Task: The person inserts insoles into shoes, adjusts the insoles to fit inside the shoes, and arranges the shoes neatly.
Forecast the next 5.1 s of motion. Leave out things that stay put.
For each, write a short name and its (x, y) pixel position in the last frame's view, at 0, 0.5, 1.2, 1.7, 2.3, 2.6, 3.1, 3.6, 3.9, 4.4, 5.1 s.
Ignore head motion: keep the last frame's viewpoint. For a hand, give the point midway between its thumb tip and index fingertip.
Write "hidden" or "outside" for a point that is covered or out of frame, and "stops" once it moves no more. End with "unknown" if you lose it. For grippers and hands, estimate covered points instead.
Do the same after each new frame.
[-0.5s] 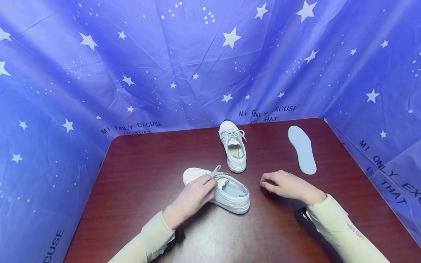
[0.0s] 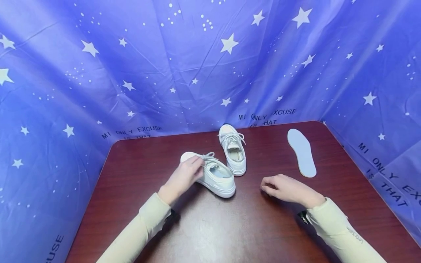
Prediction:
white sneaker: (209, 174) (196, 155) (179, 153) stops
white sneaker: (233, 149) (233, 149) (233, 149) (233, 149) (233, 149) (233, 149) (233, 149) (233, 149) (232, 151) (232, 151) (237, 164)
left hand: (208, 168) (192, 151) (174, 147) (180, 150) (197, 169) (206, 182) (206, 190) stops
right hand: (268, 191) (268, 193) (268, 196) (265, 195) (260, 187) (256, 184) (251, 162) (249, 144) (245, 144) (247, 144) (249, 155)

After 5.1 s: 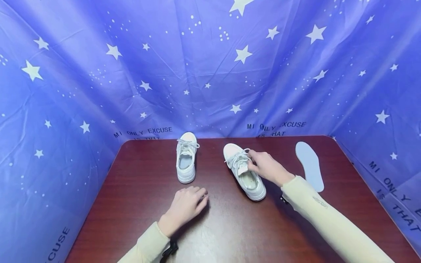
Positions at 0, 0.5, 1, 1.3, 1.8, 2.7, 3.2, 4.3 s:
white sneaker: (244, 172) (241, 190) (233, 207) (228, 214) (229, 215) (229, 215) (228, 209) (228, 208)
left hand: (211, 197) (210, 195) (209, 195) (209, 194) (214, 196) (242, 214) (241, 210) (235, 210)
right hand: (256, 163) (253, 180) (241, 196) (239, 202) (247, 200) (260, 204) (258, 197) (258, 196)

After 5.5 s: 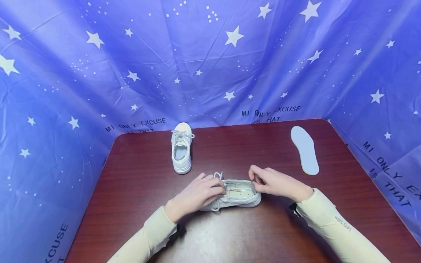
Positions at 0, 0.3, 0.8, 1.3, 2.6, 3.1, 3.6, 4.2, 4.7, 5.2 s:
light blue insole: (305, 150) (305, 150) (305, 150) (305, 150) (304, 150) (304, 150) (302, 150) (301, 149) (299, 149) (292, 151)
right hand: (260, 183) (262, 183) (264, 181) (265, 184) (312, 145) (312, 146) (311, 145) (309, 149) (306, 148) (296, 151)

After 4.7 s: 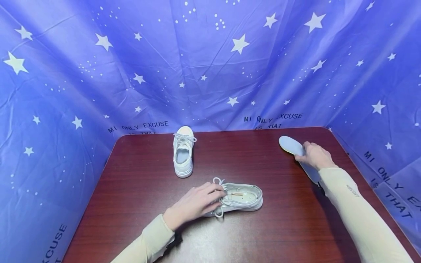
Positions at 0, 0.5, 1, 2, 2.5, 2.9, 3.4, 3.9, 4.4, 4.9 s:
light blue insole: (301, 156) (293, 158) (282, 163) (268, 183) (269, 188) (261, 191) (252, 194) stops
right hand: (307, 154) (298, 157) (286, 164) (274, 184) (267, 189) (260, 192) (252, 194) (270, 193) stops

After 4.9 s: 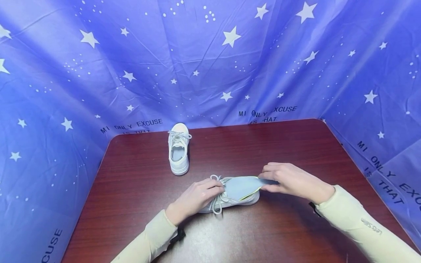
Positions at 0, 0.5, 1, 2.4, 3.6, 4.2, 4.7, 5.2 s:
light blue insole: (249, 186) (245, 187) (240, 188) (232, 191) (239, 188) stops
right hand: (265, 186) (262, 187) (255, 189) (241, 193) (253, 181) (261, 186) (258, 186) (256, 186)

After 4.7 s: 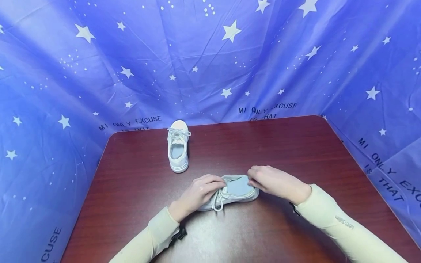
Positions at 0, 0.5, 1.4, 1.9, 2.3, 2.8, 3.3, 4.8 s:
right hand: (258, 184) (256, 184) (255, 182) (255, 187) (254, 188) (250, 182) (245, 188) (255, 193)

